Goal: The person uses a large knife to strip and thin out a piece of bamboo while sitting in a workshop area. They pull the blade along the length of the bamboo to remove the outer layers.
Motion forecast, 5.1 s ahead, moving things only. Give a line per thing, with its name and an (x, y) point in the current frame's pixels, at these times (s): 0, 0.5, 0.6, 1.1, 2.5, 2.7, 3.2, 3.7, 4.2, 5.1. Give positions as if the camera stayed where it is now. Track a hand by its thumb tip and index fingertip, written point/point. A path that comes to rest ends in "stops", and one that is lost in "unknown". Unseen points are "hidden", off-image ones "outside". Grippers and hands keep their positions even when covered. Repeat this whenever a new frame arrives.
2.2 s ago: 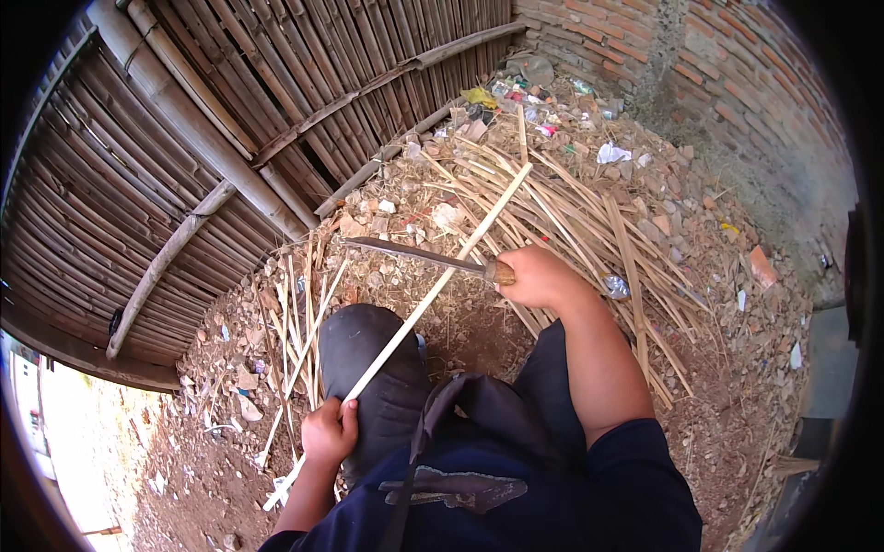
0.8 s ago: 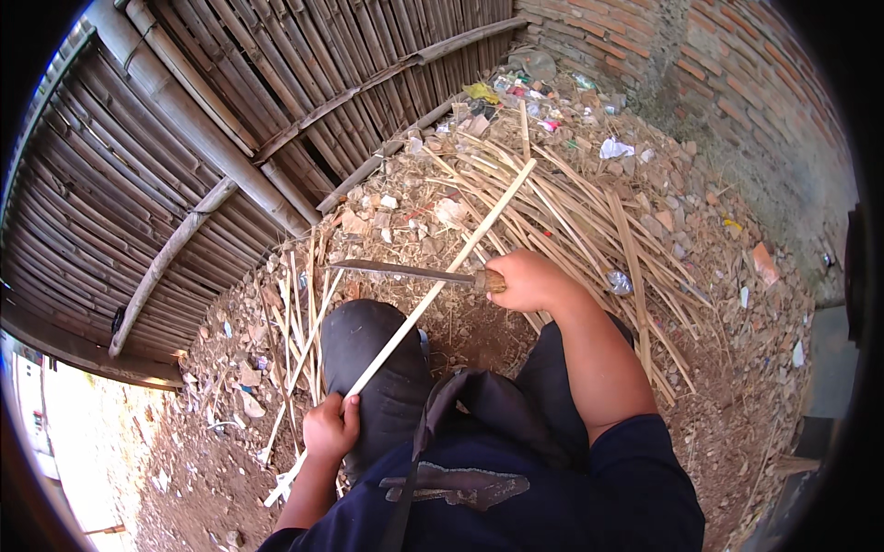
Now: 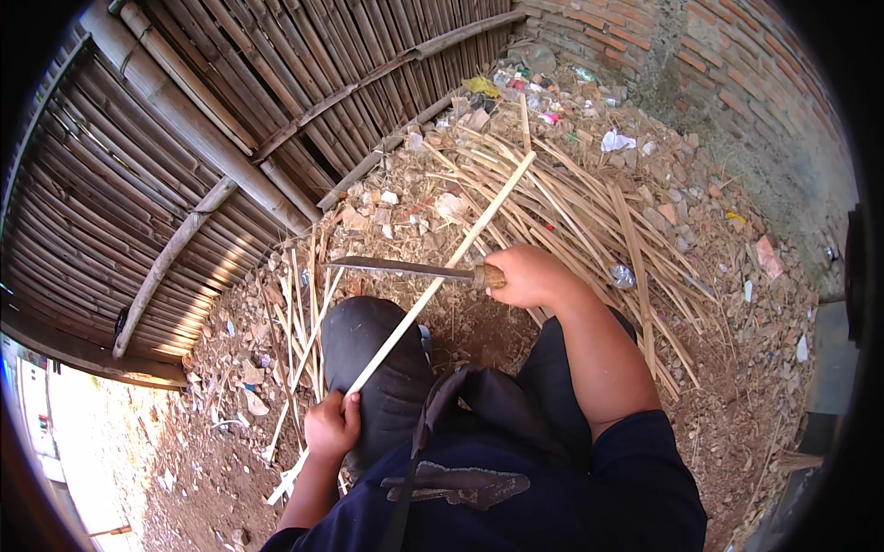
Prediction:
large knife with wooden handle: (418, 269) (421, 274) (432, 247) (423, 254) (421, 273) (417, 268) (417, 277) stops
right hand: (493, 293)/(496, 280) (504, 288)/(502, 277) (509, 279)/(507, 269) (498, 285)/(500, 271) (494, 295)/(498, 282) stops

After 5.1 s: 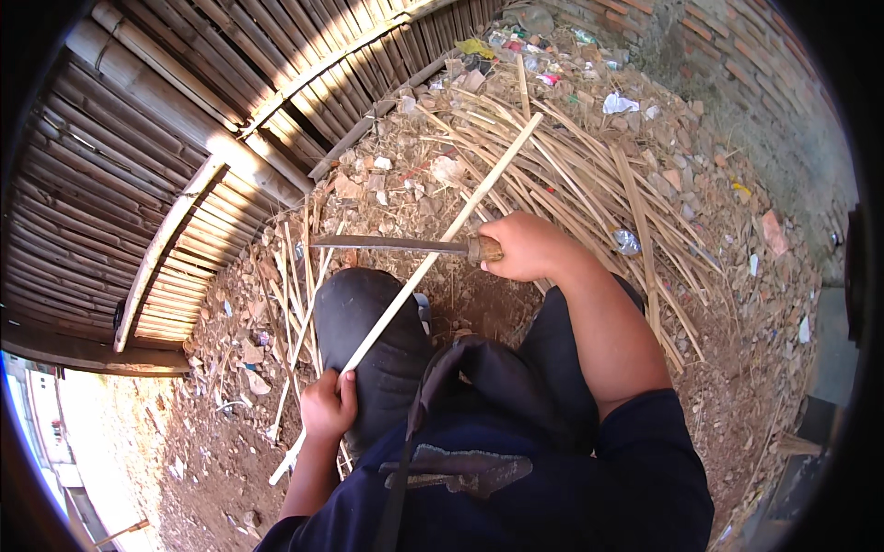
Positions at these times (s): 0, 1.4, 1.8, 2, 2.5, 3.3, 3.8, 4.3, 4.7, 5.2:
large knife with wooden handle: (407, 244) (408, 245) (409, 244) (413, 250) (426, 208) (439, 187) (436, 186) (440, 182) (414, 233) (413, 238)
right hand: (488, 266)/(497, 252) (485, 271)/(486, 246) (495, 266)/(492, 249) (506, 264)/(498, 249) (504, 250)/(497, 233) (510, 236)/(507, 227) (504, 235)/(508, 223) (510, 230)/(509, 217) (501, 257)/(497, 242) (500, 257)/(501, 241)

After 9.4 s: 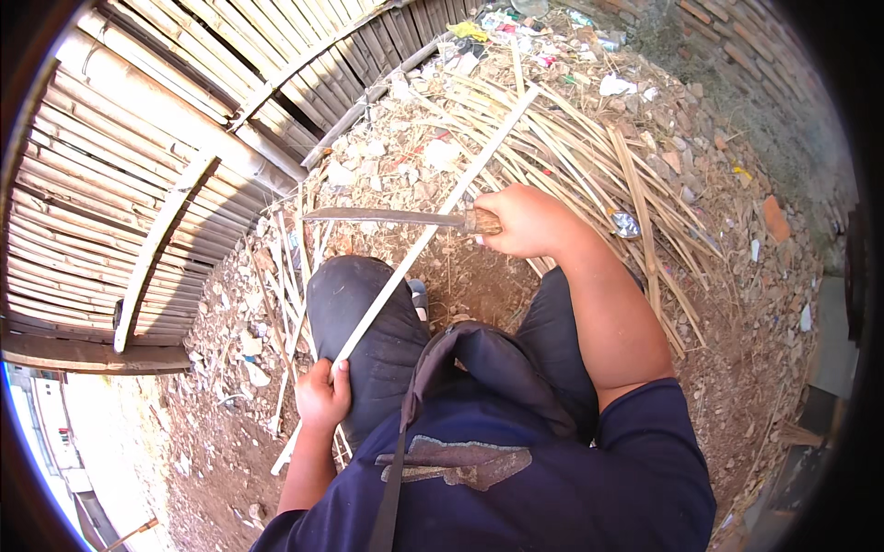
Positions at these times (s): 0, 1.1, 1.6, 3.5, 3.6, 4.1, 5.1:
large knife with wooden handle: (403, 217) (399, 215) (398, 238) (409, 223) (427, 166) (421, 171) (427, 155)
right hand: (487, 241)/(489, 219) (487, 232)/(489, 213) (492, 237)/(478, 218) (497, 238)/(499, 224) (498, 215)/(502, 202) (498, 216)/(500, 201) (501, 203)/(501, 187)

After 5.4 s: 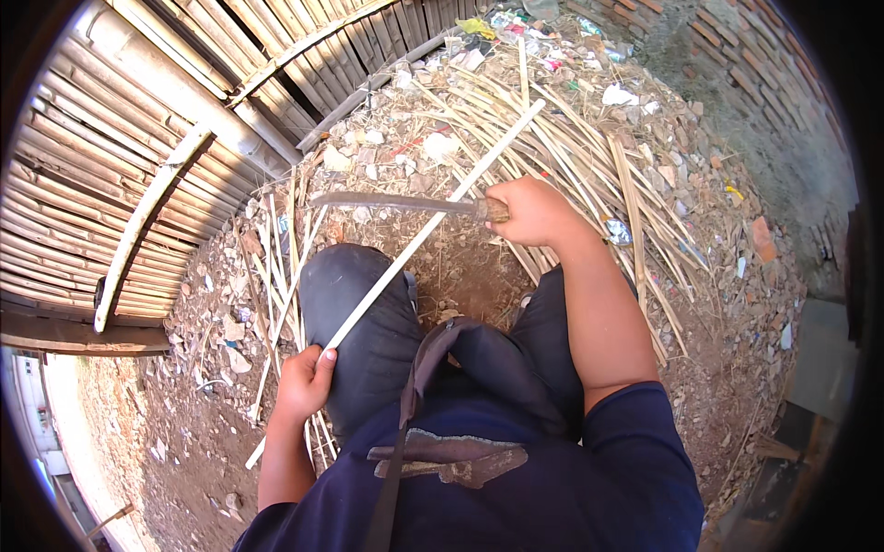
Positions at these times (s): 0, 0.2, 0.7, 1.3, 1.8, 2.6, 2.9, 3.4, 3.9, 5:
large knife with wooden handle: (412, 203) (439, 146) (415, 203) (406, 219) (391, 240) (409, 179) (384, 257) (390, 267) (385, 268) (384, 254)
long pale bamboo strip: (392, 270) (392, 267) (391, 279) (387, 292) (384, 293) (384, 267) (389, 262) (400, 265) (411, 258) (388, 270)
left hand: (331, 351)/(317, 376) (332, 350)/(318, 376) (334, 370)/(321, 389) (333, 371)/(325, 392) (333, 369)/(327, 390) (337, 369)/(326, 390) (335, 370)/(325, 392) (337, 375)/(325, 398) (338, 380)/(325, 401) (339, 375)/(328, 392)
right hand: (497, 226)/(496, 212) (506, 200)/(508, 185) (507, 233)/(505, 218) (484, 243)/(485, 226) (473, 251)/(475, 235) (483, 224)/(486, 213) (483, 258)/(479, 243) (489, 266)/(488, 250) (483, 273)/(481, 252) (480, 272)/(476, 254)

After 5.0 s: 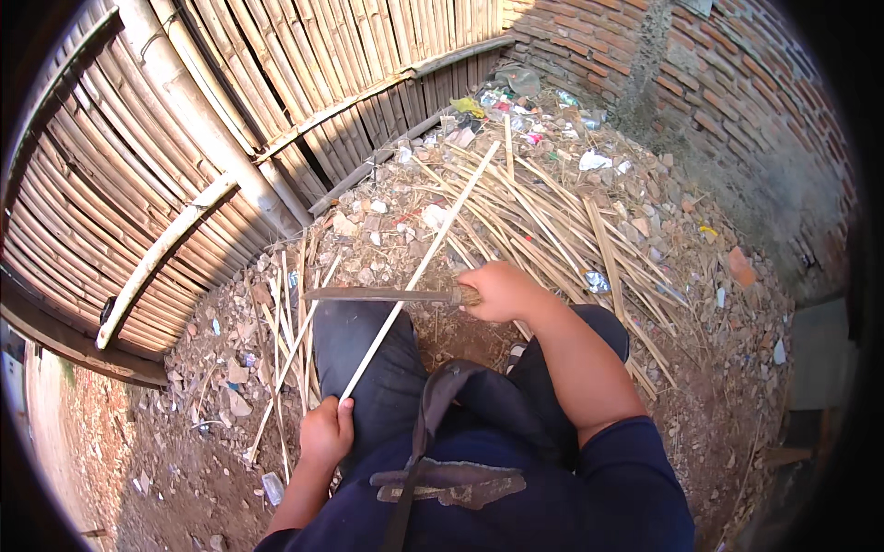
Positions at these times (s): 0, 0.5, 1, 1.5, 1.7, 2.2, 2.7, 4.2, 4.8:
large knife with wooden handle: (394, 295) (430, 235) (436, 218) (406, 259) (411, 242) (413, 276) (415, 281) (424, 226) (420, 236)
long pale bamboo strip: (395, 312) (392, 322) (396, 318) (394, 317) (387, 318) (388, 331) (392, 341) (397, 309) (394, 302)
right hand: (474, 310)/(470, 296) (483, 282)/(484, 270) (483, 269)/(484, 259) (469, 293)/(471, 280) (470, 277)/(475, 267) (470, 295)/(476, 276) (474, 298)/(475, 279) (485, 263)/(483, 247) (484, 268)/(486, 256)

